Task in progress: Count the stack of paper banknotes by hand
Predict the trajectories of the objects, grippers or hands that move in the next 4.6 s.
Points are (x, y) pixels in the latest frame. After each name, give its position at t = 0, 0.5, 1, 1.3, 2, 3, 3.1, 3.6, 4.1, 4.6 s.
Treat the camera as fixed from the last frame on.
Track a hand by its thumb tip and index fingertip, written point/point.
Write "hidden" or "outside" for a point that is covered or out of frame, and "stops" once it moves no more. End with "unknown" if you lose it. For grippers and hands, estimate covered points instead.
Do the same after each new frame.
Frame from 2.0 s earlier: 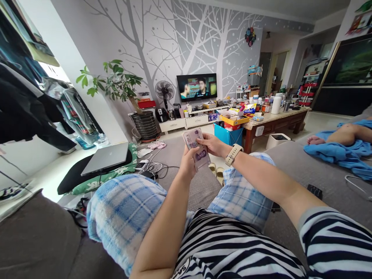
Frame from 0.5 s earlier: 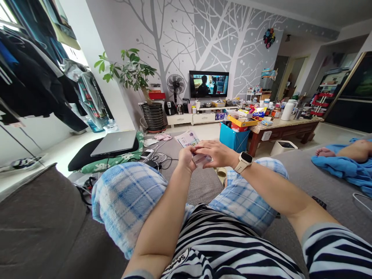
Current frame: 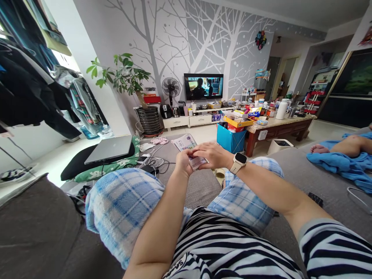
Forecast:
stack of purple paper banknotes: (189, 149) (190, 149) (190, 149) (190, 149) (191, 149) (200, 152) (201, 152) (203, 147) stops
right hand: (199, 169)/(192, 157) (201, 171)/(194, 154) (200, 171)/(195, 154) (201, 171)/(196, 152) (201, 171)/(196, 152) (200, 147)/(199, 145) (201, 146)/(199, 144) (205, 141)/(204, 139) (204, 139)/(203, 138) (206, 136)/(204, 138)

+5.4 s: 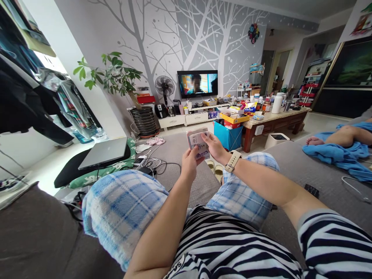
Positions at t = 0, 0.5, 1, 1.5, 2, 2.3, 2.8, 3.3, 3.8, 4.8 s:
stack of purple paper banknotes: (199, 145) (191, 143) (191, 144) (191, 144) (191, 144) (191, 145) (191, 147) (191, 146) (193, 148) (193, 149)
left hand: (197, 146)/(198, 146) (187, 143)/(191, 143) (189, 145)/(191, 145) (188, 146)/(191, 145) (188, 147)/(191, 145) (188, 147)/(191, 145) (188, 146)/(191, 144) (192, 146)/(192, 146) (190, 146)/(193, 144) (188, 146)/(193, 142)
right hand: (202, 133)/(198, 136) (198, 138)/(195, 143) (199, 135)/(201, 139) (198, 138)/(203, 143) (198, 138)/(199, 143) (198, 136)/(202, 144) (199, 134)/(200, 146) (198, 136)/(204, 144) stops

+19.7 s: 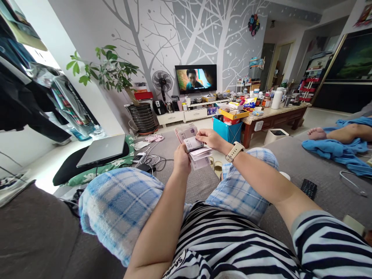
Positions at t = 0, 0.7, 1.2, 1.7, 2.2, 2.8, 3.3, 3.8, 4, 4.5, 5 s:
right hand: (195, 138)/(198, 141) (195, 137)/(198, 140) (195, 136)/(202, 142) (198, 134)/(201, 139) (196, 136)/(198, 138) (196, 134)/(200, 138) (197, 129)/(201, 141) (197, 135)/(202, 140) stops

